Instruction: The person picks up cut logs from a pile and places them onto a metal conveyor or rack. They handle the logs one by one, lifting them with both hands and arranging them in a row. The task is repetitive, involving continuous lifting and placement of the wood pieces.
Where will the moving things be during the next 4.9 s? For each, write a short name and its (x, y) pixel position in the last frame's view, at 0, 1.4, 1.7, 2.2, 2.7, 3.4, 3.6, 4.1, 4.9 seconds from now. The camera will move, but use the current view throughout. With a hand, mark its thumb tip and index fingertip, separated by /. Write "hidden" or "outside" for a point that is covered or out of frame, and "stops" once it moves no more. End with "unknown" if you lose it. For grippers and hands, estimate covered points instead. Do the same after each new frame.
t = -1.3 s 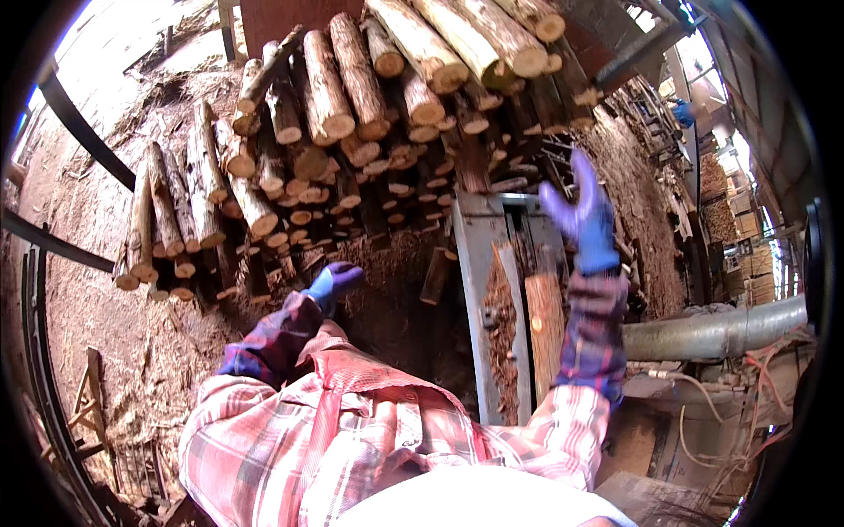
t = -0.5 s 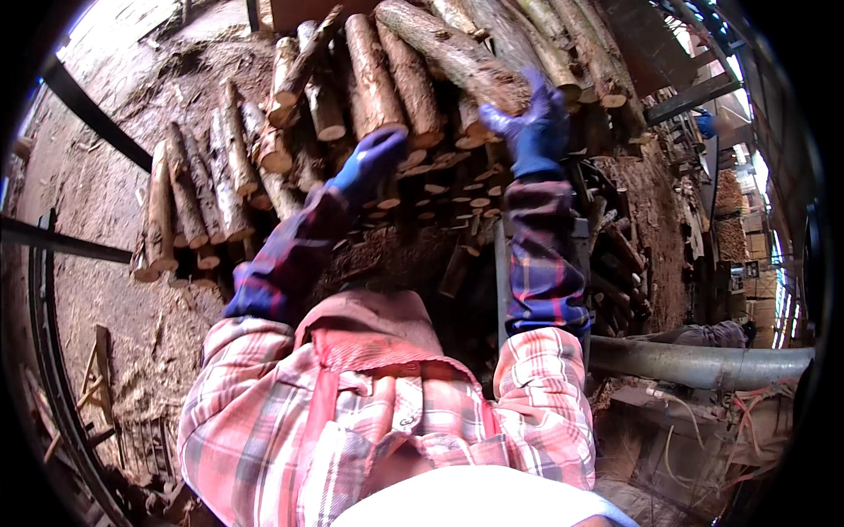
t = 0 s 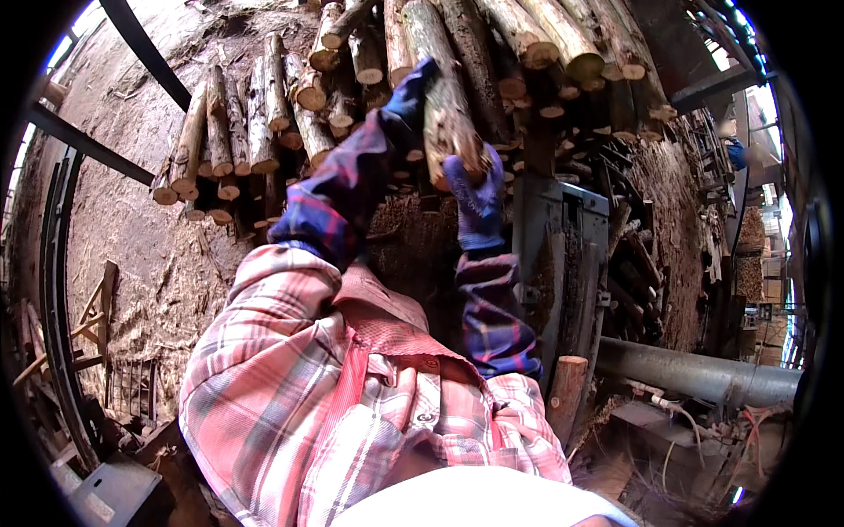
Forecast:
thick log with patchy bark: (442, 99) (581, 401) (582, 352) hidden hidden (559, 449) hidden hidden hidden
rough brown log: (472, 63) (472, 63) (472, 63) (472, 63) (505, 61) (564, 286) (623, 277) (573, 295) (554, 388)
left hand: (437, 81)/(437, 62) (586, 315)/(632, 309) (549, 279)/(585, 256) (420, 232)/(411, 199) (404, 174)/(397, 155) (576, 230)/(588, 210) (616, 260)/(620, 228) (327, 241)/(322, 249) (323, 203)/(325, 207)
right hand: (465, 160)/(488, 147) (548, 387)/(590, 349) (559, 386)/(599, 372) (552, 302)/(598, 283) (498, 148)/(530, 123) (529, 318)/(580, 295) (582, 314)/(631, 296) (564, 315)/(597, 292) (437, 93)/(450, 93)

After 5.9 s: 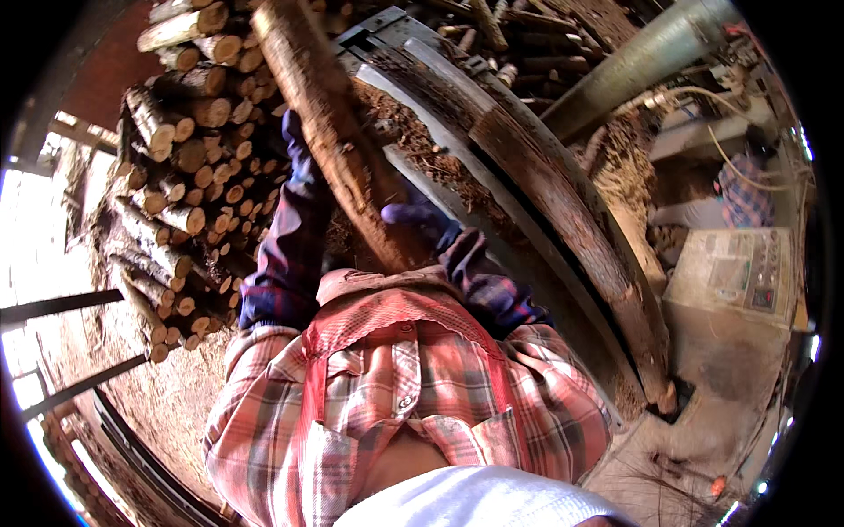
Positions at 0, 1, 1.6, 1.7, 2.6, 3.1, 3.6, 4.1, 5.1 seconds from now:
reddish-brown bark log: (330, 132) (294, 72) (294, 72) (294, 72) (294, 72) (294, 72) hidden hidden hidden
smooth pinkish-tan log: (153, 112) (153, 112) (151, 116) (169, 118) (331, 142) (366, 132) (456, 41) (475, 99) hidden
slim log with peeling bark: (116, 144) (116, 144) (116, 144) (116, 144) hidden hidden hidden hidden (119, 165)
left hand: (325, 126)/(335, 114) (264, 235)/(269, 243) (214, 258)/(221, 256) (201, 227)/(211, 224) (328, 163)/(331, 145) (323, 130)/(346, 98) (323, 53)/(298, 5) (278, 196)/(258, 189) (260, 331)/(266, 331)
right hand: (388, 213)/(383, 174) (312, 95)/(317, 64) (185, 117)/(191, 116) (215, 105)/(212, 124) (368, 231)/(361, 201) (431, 144)/(396, 129) (452, 85)/(475, 22) (510, 144)/(515, 95) (143, 166)/(155, 162)

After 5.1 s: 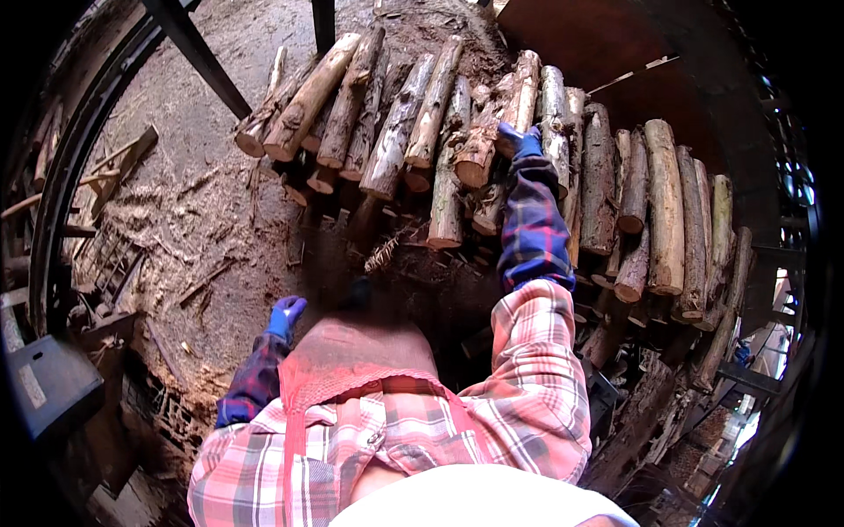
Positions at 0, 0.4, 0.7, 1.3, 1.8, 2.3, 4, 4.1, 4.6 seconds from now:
slim log with peeling bark: (522, 95) (535, 123) (536, 119) (479, 403) (530, 516) (538, 463) outside stops
pale knotty log: (554, 125) (554, 125) (554, 125) hidden hidden hidden (513, 257) (487, 275) (502, 314)
left hand: (305, 299)/(305, 297) (430, 234)/(431, 224) (461, 218)/(465, 211) (477, 272)/(492, 278) (562, 508)/(578, 489) (438, 378)/(432, 373) (589, 251)/(593, 212) (559, 221)/(560, 199) (543, 240)/(551, 232)
right hand: (507, 119)/(504, 129) (528, 146)/(521, 145) (555, 153)/(529, 142) (474, 432)/(441, 404) (518, 492)/(555, 490) (507, 485)/(538, 484) (548, 344)/(547, 318) (510, 315)/(530, 289) (498, 335)/(495, 314)

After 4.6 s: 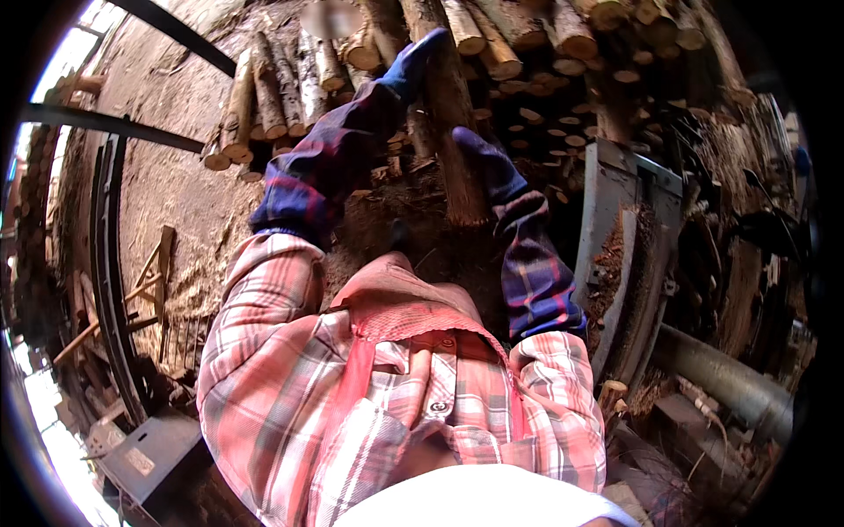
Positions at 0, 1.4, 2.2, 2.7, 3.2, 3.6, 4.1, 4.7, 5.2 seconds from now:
pale knotty log: (448, 119) (631, 343) (605, 414) hidden hidden hidden hidden hidden hidden
slim log with branch stub: hidden (420, 99) (420, 99) (395, 55) (516, 213) (685, 356) (621, 382) stops
slim light tan log: (460, 24) (460, 24) (460, 24) (460, 24) (460, 24) (460, 24) (460, 24) (463, 12) (496, 137)
left hand: (431, 40)/(442, 35) (525, 235)/(531, 234) (476, 225)/(477, 229) (341, 175)/(355, 174) (498, 145)/(501, 143) (652, 327)/(674, 319) (461, 234)/(457, 242) (336, 217)/(340, 222) (454, 138)/(467, 131)
right hand: (456, 137)/(449, 127) (620, 352)/(652, 341) (583, 314)/(624, 304) (405, 135)/(428, 123) (502, 280)/(511, 247) (646, 358)/(670, 344) (632, 375)/(650, 364) (467, 59)/(500, 40) (507, 225)/(523, 207)

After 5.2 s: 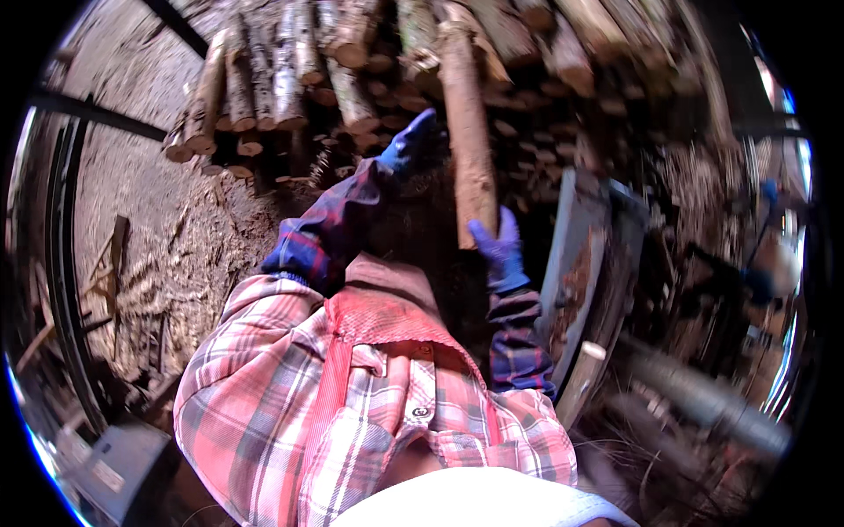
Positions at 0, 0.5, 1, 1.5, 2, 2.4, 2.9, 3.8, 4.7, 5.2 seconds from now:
slim light tan log: (467, 132) (595, 309) (604, 340) (600, 351) (600, 351) (600, 351) (600, 351) (600, 351) hidden hidden
crooked log with torn bark: hidden hidden hidden (375, 19) (334, 17) (336, 117) (461, 121) (600, 261) (594, 301) (594, 301)
left hand: (424, 130)/(436, 123) (605, 304)/(613, 278) (424, 230)/(424, 232) (385, 48)/(346, 25) (328, 37)/(338, 43) (327, 215)/(297, 167) (424, 99)/(438, 79) (586, 238)/(620, 267) (581, 222)/(612, 214) (538, 138)/(550, 111)
right hand: (471, 222)/(488, 205) (564, 338)/(591, 313) (581, 360)/(611, 348) (516, 285)/(552, 265) (445, 215)/(474, 190) (350, 80)/(342, 83) (449, 132)/(442, 120) (527, 195)/(541, 195) (495, 444)/(503, 444) (706, 166)/(734, 181)

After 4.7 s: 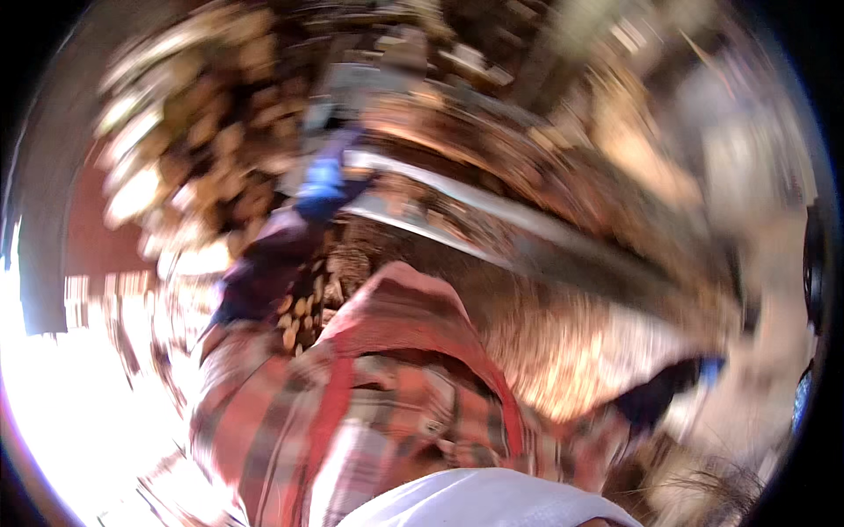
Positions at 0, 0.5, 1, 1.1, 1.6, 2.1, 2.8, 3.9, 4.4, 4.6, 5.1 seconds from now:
long thin bent log: (153, 23) (153, 23) (135, 50) (136, 75) (440, 141) (479, 61) (656, 219) stops
mossy rough bark log: hidden hidden hidden hidden hidden hidden (217, 5) (449, 93) (657, 224) (593, 200) (520, 91)
left hand: (380, 168)/(371, 124) (280, 235)/(256, 211) (203, 132)/(208, 113) (187, 88)/(207, 67) (391, 96)/(373, 66) (362, 118)/(352, 90) (305, 247)/(314, 238) (407, 124)/(449, 74) (613, 205)/(619, 211) (587, 160)/(597, 171) (436, 177)/(457, 129)
right hand: (649, 283)/(654, 271) (276, 7)/outside (241, 18)/outside (263, 55)/(252, 9) (425, 176)/(450, 96) (484, 105)/(490, 68) (383, 33)/outside (491, 247)/(499, 158) (557, 307)/(582, 273) (613, 263)/(620, 237) (510, 106)/(540, 89)

